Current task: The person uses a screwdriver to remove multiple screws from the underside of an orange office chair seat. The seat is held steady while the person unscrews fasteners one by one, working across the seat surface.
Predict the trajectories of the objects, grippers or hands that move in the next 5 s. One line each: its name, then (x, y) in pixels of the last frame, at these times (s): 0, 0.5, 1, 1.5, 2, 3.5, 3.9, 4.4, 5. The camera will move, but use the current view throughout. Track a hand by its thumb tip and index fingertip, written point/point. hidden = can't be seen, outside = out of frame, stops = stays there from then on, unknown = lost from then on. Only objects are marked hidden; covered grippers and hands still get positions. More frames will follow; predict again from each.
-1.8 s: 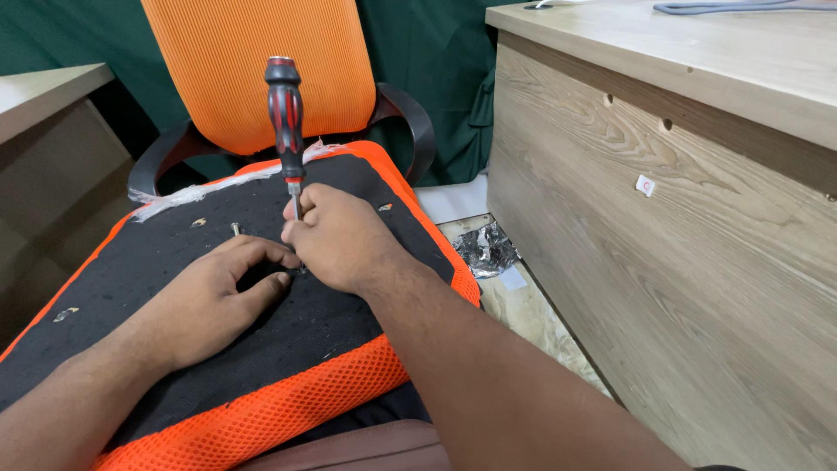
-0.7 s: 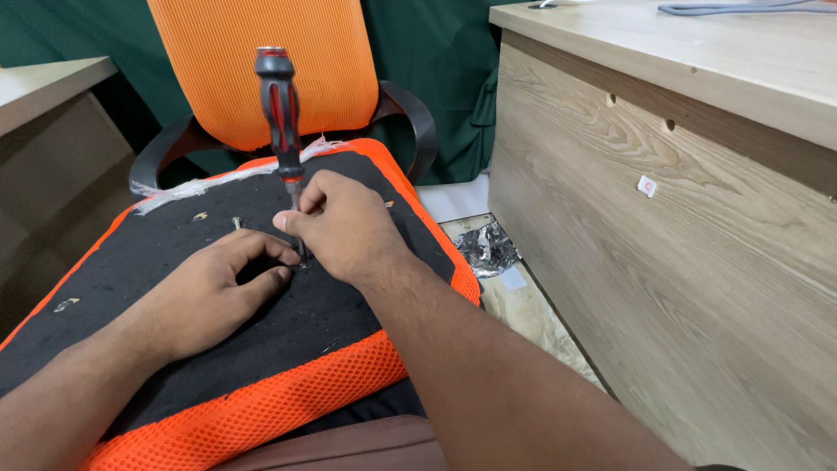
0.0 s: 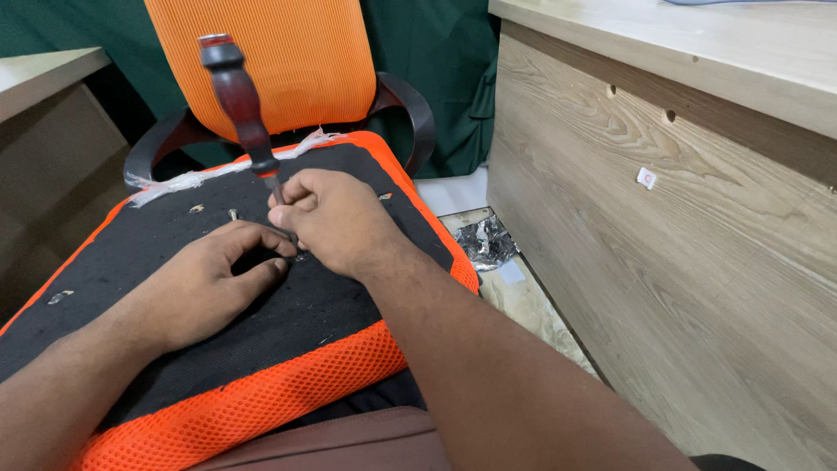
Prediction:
black and red screwdriver: (254, 136) (276, 132) (273, 130) (275, 133) (273, 133) (271, 134) (275, 134) (265, 134) (259, 136)
right hand: (275, 216)/(281, 209) (278, 219)/(297, 216) (274, 209)/(278, 214) (279, 209)/(273, 206) (281, 200)/(275, 205) (277, 211)/(271, 207) (277, 210)/(276, 211) (276, 217)/(286, 215) (278, 216)/(275, 210)

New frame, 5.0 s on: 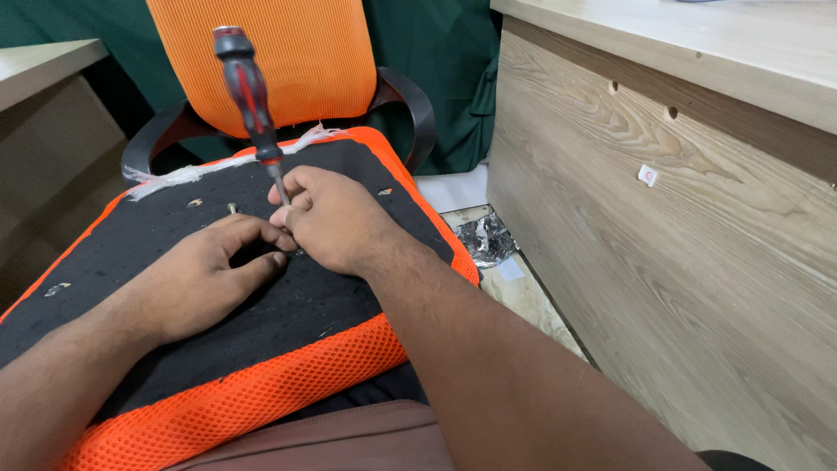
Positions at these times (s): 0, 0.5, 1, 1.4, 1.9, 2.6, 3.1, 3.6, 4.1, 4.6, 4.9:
black and red screwdriver: (260, 127) (256, 127) (259, 128) (267, 127) (271, 128) (265, 125) (282, 123) (269, 123) (262, 123) stops
right hand: (279, 208)/(276, 202) (280, 211)/(280, 209) (279, 213)/(288, 211) (282, 215)/(294, 211) (279, 211)/(279, 209) (280, 214)/(300, 213) (281, 205)/(291, 209) (273, 197)/(277, 201) (277, 207)/(292, 207) stops

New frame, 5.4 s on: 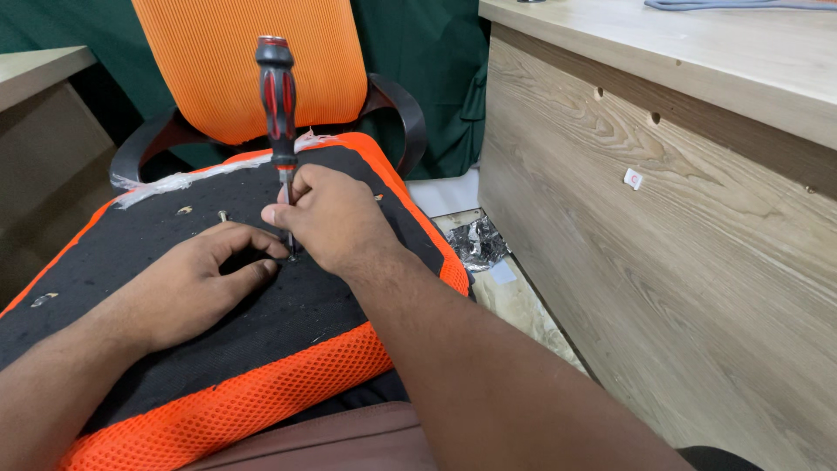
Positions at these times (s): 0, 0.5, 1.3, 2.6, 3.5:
black and red screwdriver: (281, 133) (283, 132) (271, 134) (265, 136) (258, 139)
right hand: (276, 217)/(293, 216) (275, 200)/(273, 203) (267, 212)/(266, 203) (271, 215)/(270, 213) (261, 210)/(259, 215)

